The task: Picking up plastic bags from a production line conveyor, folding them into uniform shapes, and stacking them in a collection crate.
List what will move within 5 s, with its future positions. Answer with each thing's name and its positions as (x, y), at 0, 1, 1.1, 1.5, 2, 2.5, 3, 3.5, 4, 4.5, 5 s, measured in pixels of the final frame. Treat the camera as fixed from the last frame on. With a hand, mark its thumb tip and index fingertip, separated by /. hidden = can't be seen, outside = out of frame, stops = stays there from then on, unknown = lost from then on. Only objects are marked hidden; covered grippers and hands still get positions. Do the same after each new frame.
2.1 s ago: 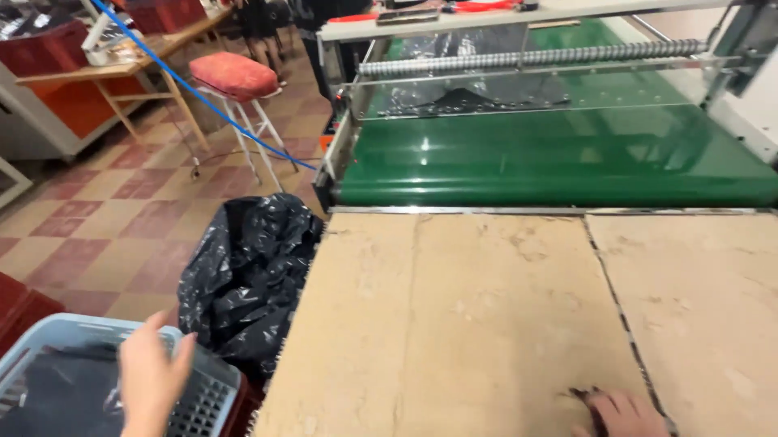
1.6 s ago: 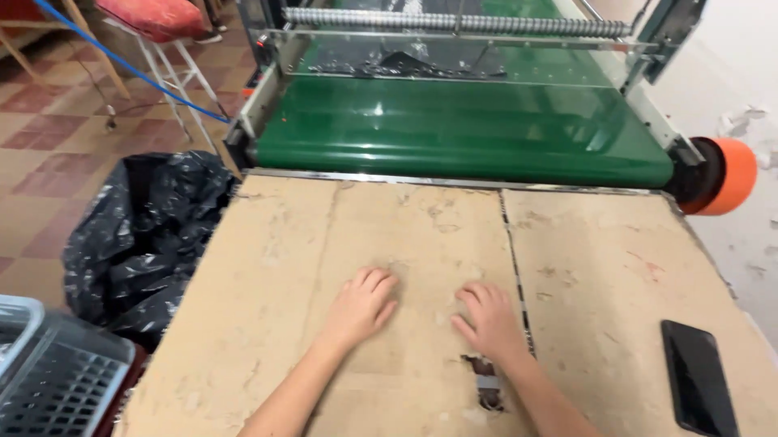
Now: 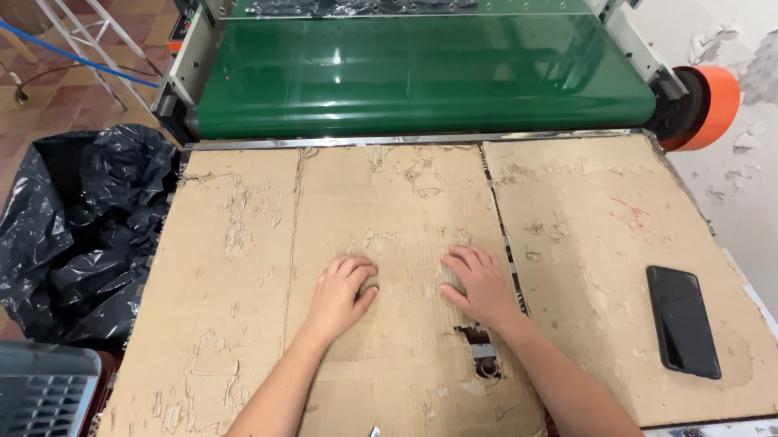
stack of black plastic bags: (362, 6) (362, 6) (362, 6) (362, 6) (362, 6) (362, 6) (362, 6) (362, 6) (362, 6) (362, 6) (388, 128)
left hand: (372, 292)/(375, 276) (373, 293)/(375, 277) (372, 293)/(375, 277) (372, 292)/(375, 277) (373, 292)/(376, 277) (373, 292)/(375, 277) (373, 292)/(376, 277) (373, 291)/(376, 276) (373, 220)/(371, 213) (328, 129)/(340, 145) (295, 166)/(296, 172)
right hand: (440, 286)/(441, 261) (440, 288)/(442, 263) (439, 287)/(441, 262) (439, 287)/(442, 262) (439, 287)/(441, 262) (439, 287)/(442, 262) (439, 288)/(442, 262) (439, 287)/(442, 261) (440, 283)/(443, 260) (442, 283)/(443, 259) (514, 238)/(517, 230)

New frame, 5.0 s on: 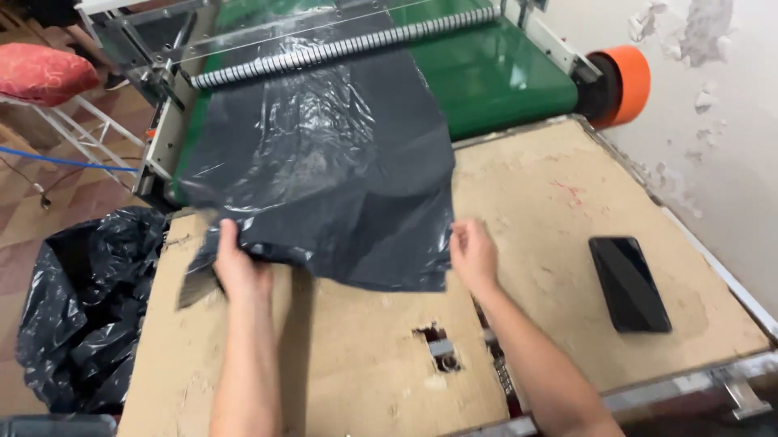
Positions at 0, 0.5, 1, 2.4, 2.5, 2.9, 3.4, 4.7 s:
stack of black plastic bags: (319, 164) (259, 376) (262, 336) (286, 327) (292, 322) (296, 334) (308, 293) (315, 355)
left hand: (228, 212)/(235, 217) outside (54, 195)/(58, 156) outside outside outside (341, 275)/(333, 247) (216, 308)/(209, 290)
right hand: (454, 236)/(455, 228) (474, 274)/(470, 257) (519, 266)/(492, 250) (541, 354)/(541, 324) (542, 355)/(542, 329) (557, 390)/(569, 359) (396, 224)/(394, 205) (471, 241)/(467, 228)

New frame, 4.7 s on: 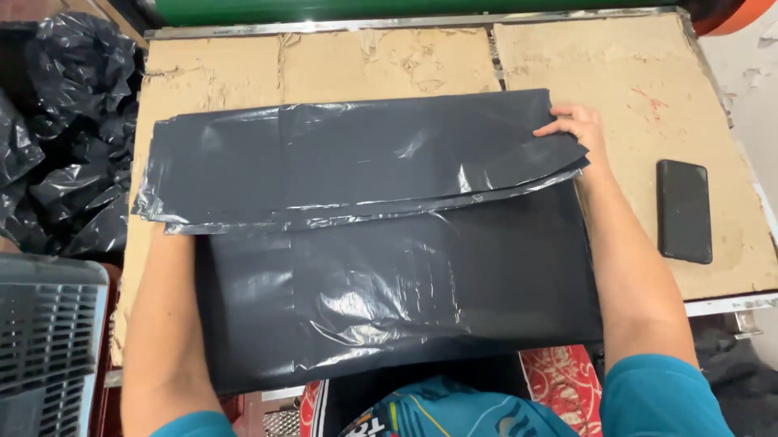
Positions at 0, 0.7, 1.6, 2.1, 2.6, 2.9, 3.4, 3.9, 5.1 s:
stack of black plastic bags: (377, 237) (372, 226) (367, 211) (362, 223) (371, 220) (369, 218) (371, 215) (365, 272) (441, 247)
left hand: (225, 165)/(213, 143) (308, 149)/(295, 118) (143, 224)/(139, 221) (222, 312)/(212, 287) (320, 273)/(288, 226) (355, 211)/(338, 173) (232, 246)/(193, 210) (315, 408)/(282, 408) (366, 259)/(353, 258)
right hand: (538, 140)/(538, 125) (435, 133)/(445, 98) (578, 196)/(568, 197) (543, 264)/(544, 257) (420, 246)/(438, 197) (374, 197)/(383, 161) (477, 171)/(512, 141) (325, 379)/(315, 341) (413, 351)/(425, 299)

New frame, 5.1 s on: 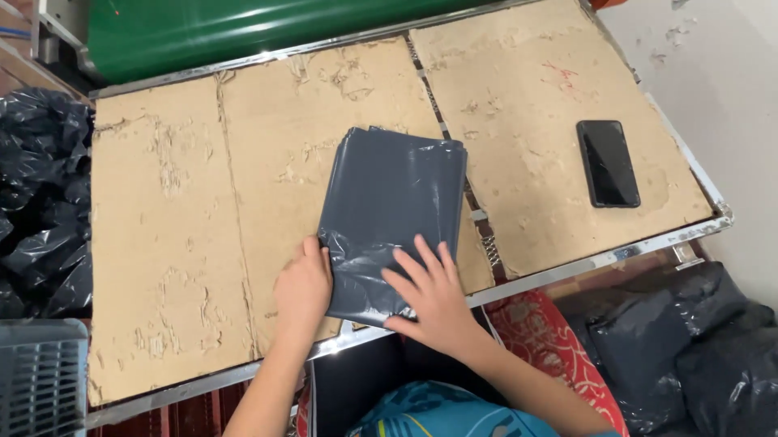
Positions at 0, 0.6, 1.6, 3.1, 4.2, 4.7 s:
stack of black plastic bags: (391, 225) (382, 229) (402, 245) outside outside outside
left hand: (327, 250)/(317, 253) (345, 175)/(331, 179) (340, 240)/(274, 188) outside outside outside
right hand: (379, 321)/(382, 271) (370, 284)/(388, 223) (445, 225)/(460, 189) (372, 241)/(366, 224) unknown

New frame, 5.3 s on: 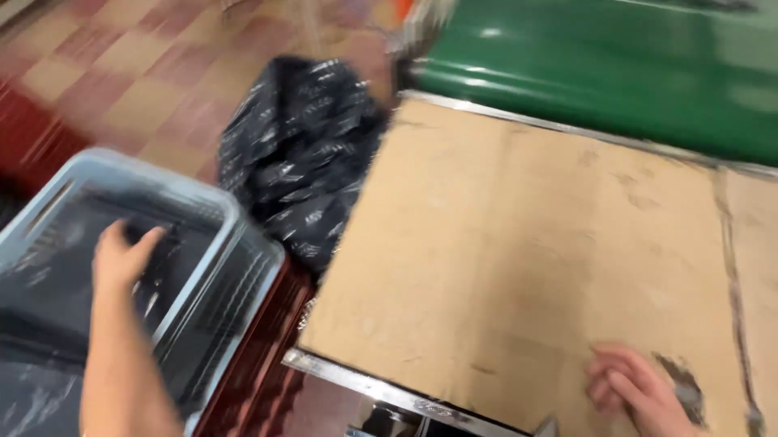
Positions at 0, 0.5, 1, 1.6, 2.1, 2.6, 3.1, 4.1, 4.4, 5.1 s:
stack of black plastic bags: outside outside outside outside outside outside outside outside outside (764, 192)
left hand: (161, 228)/(125, 219) (509, 278)/(512, 251) (586, 293)/(588, 275) (584, 295)/(589, 278) (583, 295)/(589, 278) (582, 294)/(586, 278) (581, 296)/(584, 279) (615, 142)/(594, 156) (593, 119)/(577, 136) (716, 232)/(681, 219)
right hand: (612, 378)/(597, 353) (619, 368)/(609, 341) (703, 315)/(710, 295) (712, 313)/(719, 296) (712, 313)/(718, 295) (709, 312)/(717, 296) (653, 330)/(656, 307) (691, 316)/(696, 296) (690, 318)/(695, 298) outside

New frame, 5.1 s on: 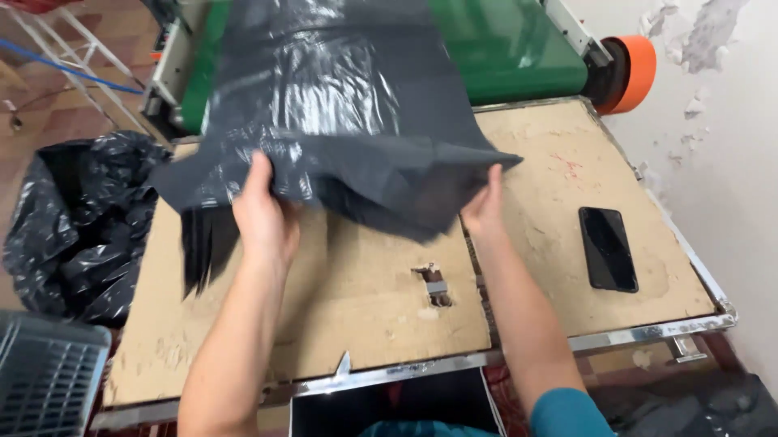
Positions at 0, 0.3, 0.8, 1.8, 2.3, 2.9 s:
stack of black plastic bags: (334, 115) (321, 267) (318, 295) (269, 304) (287, 280) (290, 284)
left hand: (262, 152)/(268, 152) (289, 390)/(287, 378) outside/(151, 436) (181, 427)/(182, 424) (198, 382)/(182, 382) (178, 395)/(189, 386)
right hand: (498, 157)/(475, 160) (507, 251)/(509, 232) (347, 318)/(339, 302) (188, 368)/(191, 366) (184, 361)/(183, 359) (185, 370)/(178, 366)

